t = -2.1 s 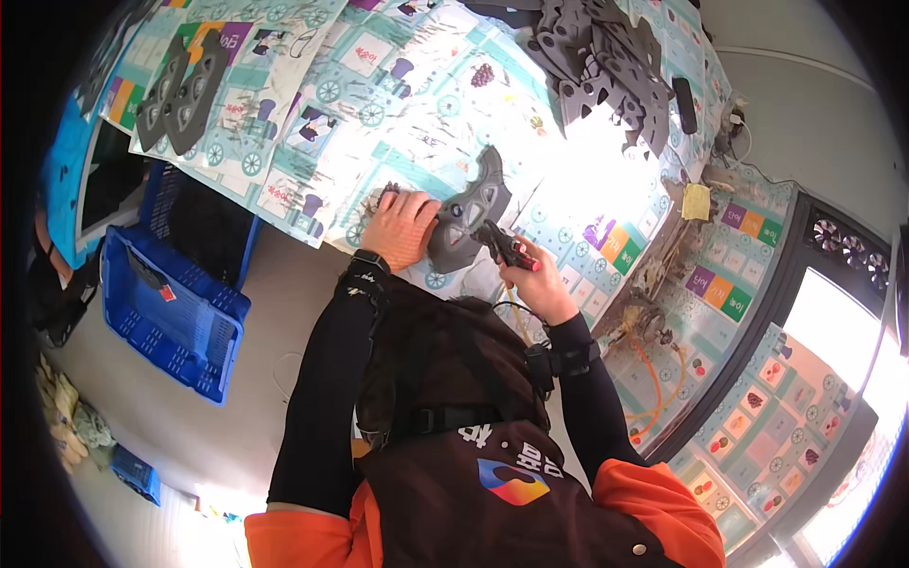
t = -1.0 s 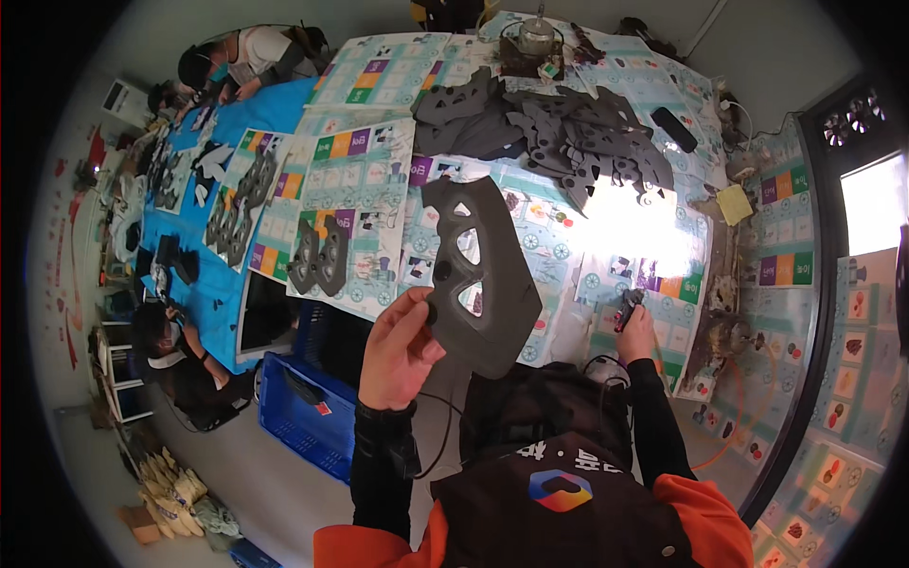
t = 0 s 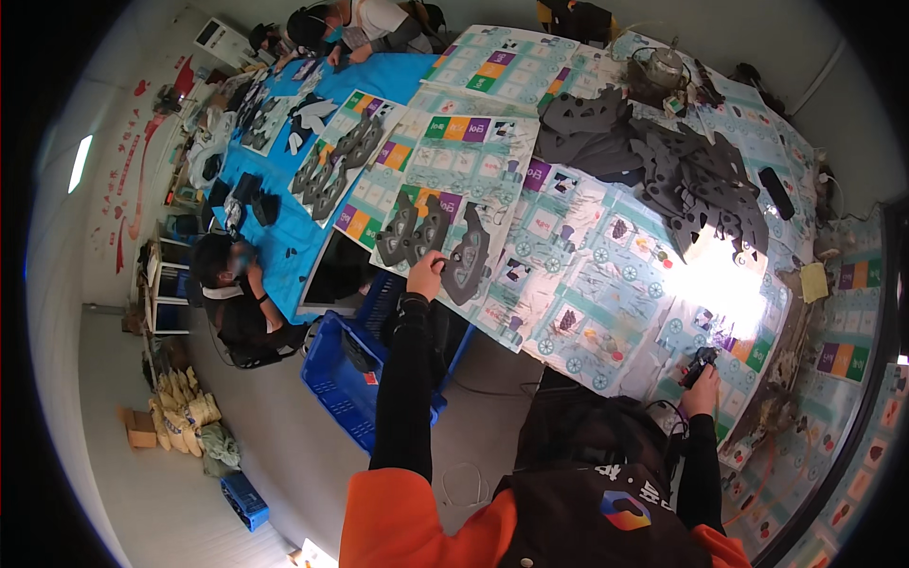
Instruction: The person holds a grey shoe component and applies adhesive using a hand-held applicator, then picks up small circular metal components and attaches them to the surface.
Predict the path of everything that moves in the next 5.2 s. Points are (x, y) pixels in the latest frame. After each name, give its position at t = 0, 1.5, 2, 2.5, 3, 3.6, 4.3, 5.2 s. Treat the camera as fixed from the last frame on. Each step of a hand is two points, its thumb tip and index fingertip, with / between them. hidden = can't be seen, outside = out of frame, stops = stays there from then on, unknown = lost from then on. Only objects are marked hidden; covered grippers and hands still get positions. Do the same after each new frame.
black and red adhesive applicator: (697, 366) (705, 372) (716, 356) (712, 380) (714, 373) (715, 380) (664, 367) (626, 362)
grey shoe component with cutouts: hidden (639, 317) (595, 319) (610, 318) (610, 318) (610, 318) (629, 313) (595, 304)
grey shoe component with cutouts: hidden (649, 274) (649, 274) (660, 275) (645, 232) (654, 219) stops
left hand: (439, 261)/(440, 257) (598, 328)/(599, 312) (560, 329)/(554, 315) (645, 293)/(635, 278) (624, 237)/(596, 214) (558, 309)/(534, 281) (605, 331)/(595, 319) (598, 321)/(589, 317)
right hand: (690, 387)/(705, 367) (699, 394)/(701, 371) (711, 370)/(720, 357) (706, 396)/(716, 380) (709, 390)/(718, 372) (709, 397)/(715, 379) (665, 384)/(664, 368) (629, 377)/(629, 369)

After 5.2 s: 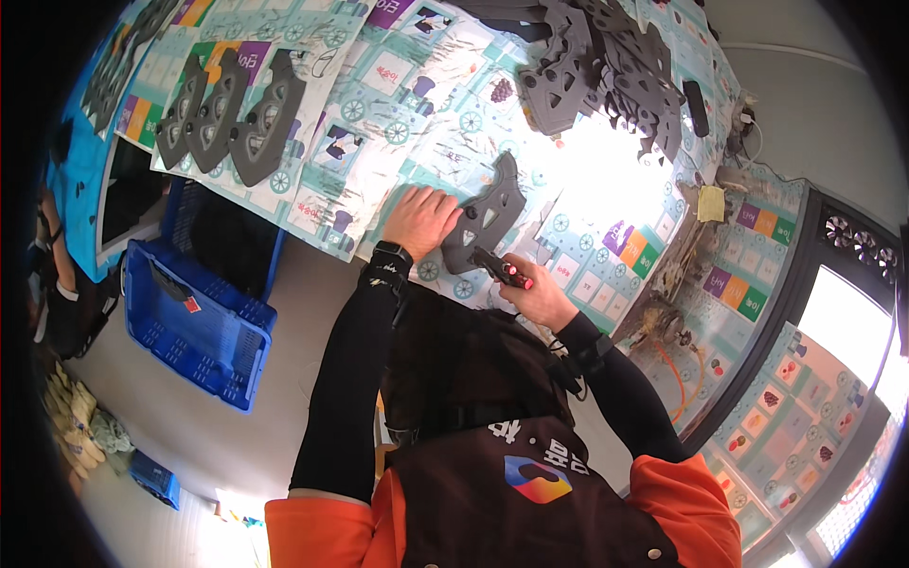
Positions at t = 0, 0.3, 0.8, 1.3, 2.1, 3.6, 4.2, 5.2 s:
black and red adhesive applicator: (500, 268) (500, 268) (505, 262) (514, 258) (528, 244) (541, 224) (536, 222) (530, 235)
right hand: (506, 289)/(504, 277) (505, 288)/(502, 276) (510, 286)/(506, 269) (518, 281)/(515, 265) (526, 266)/(524, 252) (533, 247)/(538, 220) (529, 244)/(530, 223) (526, 257)/(527, 246)

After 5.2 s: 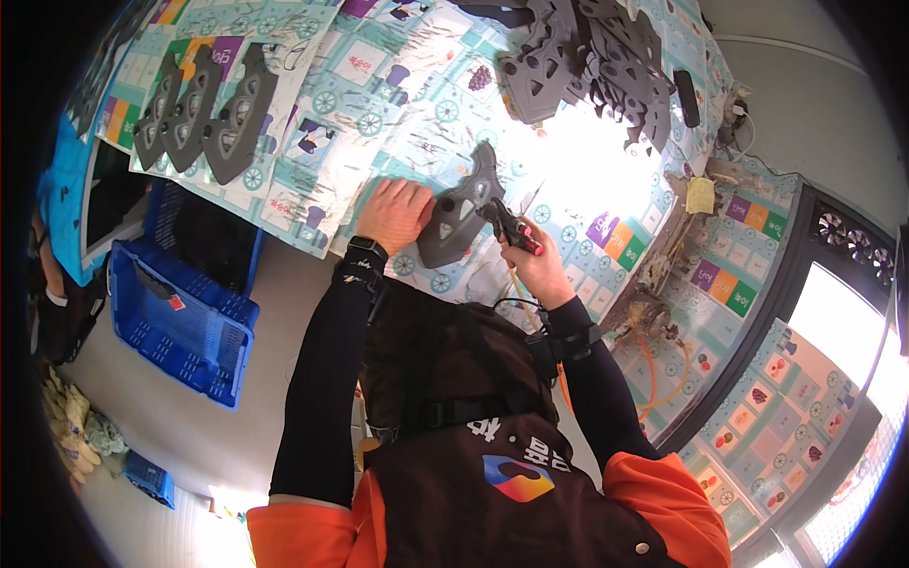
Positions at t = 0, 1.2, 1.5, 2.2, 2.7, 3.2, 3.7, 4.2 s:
black and red adhesive applicator: (510, 227) (494, 234) (491, 241) (490, 243) (486, 242) (478, 240) (474, 250) (523, 247)
right hand: (505, 250)/(506, 239) (495, 259)/(492, 244) (496, 263)/(494, 248) (496, 268)/(492, 252) (490, 265)/(487, 242) (480, 260)/(479, 236) (484, 269)/(478, 258) (518, 273)/(516, 252)

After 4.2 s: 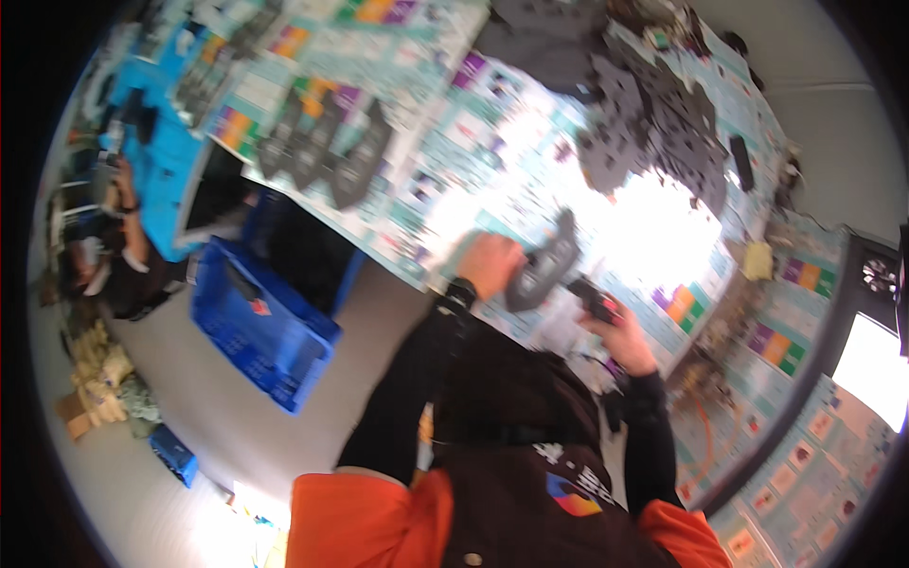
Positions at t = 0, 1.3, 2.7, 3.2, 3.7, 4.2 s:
black and red adhesive applicator: (592, 300) (659, 321) (649, 313) (649, 313) (645, 311) (652, 318)
grey shoe component with cutouts: (359, 159) (355, 155) (301, 273) stops
grey shoe component with cutouts: (544, 266) (397, 68) stops
left hand: (522, 261)/(513, 255) (376, 188)/(370, 171) (465, 276)/(468, 268) (420, 293)/(421, 282) (409, 299)/(413, 290) (457, 235)/(496, 229)
right hand: (587, 322)/(586, 304) (641, 337)/(655, 329) (631, 323)/(656, 319) (635, 324)/(656, 318) (631, 323)/(652, 318) (638, 326)/(658, 316)

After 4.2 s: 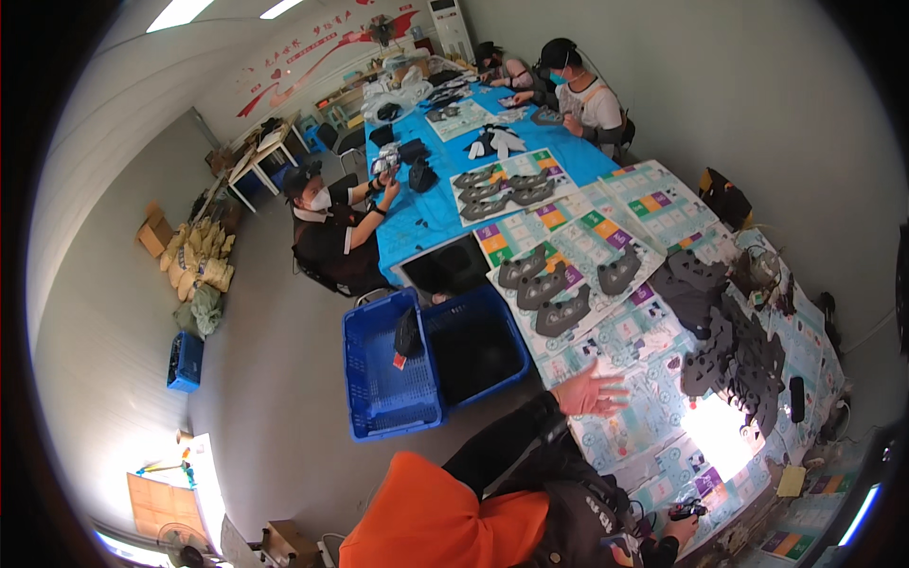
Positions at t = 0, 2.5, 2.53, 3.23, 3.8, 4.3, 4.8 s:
left hand: (588, 376)/(609, 387) (559, 447)/(557, 429) (559, 447)/(557, 429) (553, 445)/(549, 426) (550, 438)/(546, 420) (560, 448)/(553, 434) unknown

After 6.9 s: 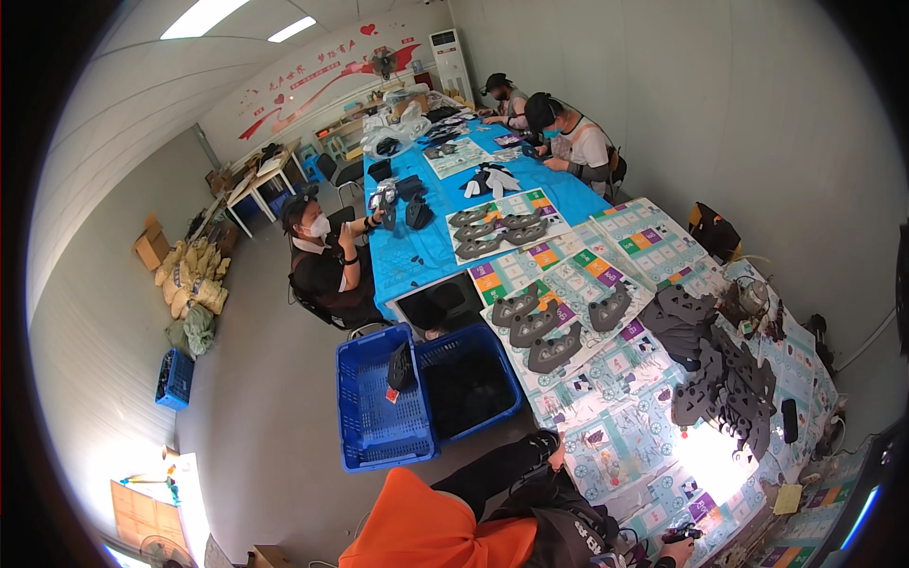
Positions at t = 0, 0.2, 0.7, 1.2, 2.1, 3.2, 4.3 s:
left hand: (568, 460)/(555, 446) (568, 461)/(555, 447) (568, 465)/(555, 449) (569, 466)/(557, 450) (565, 470)/(555, 452) (563, 475)/(554, 455) (559, 476)/(551, 455)

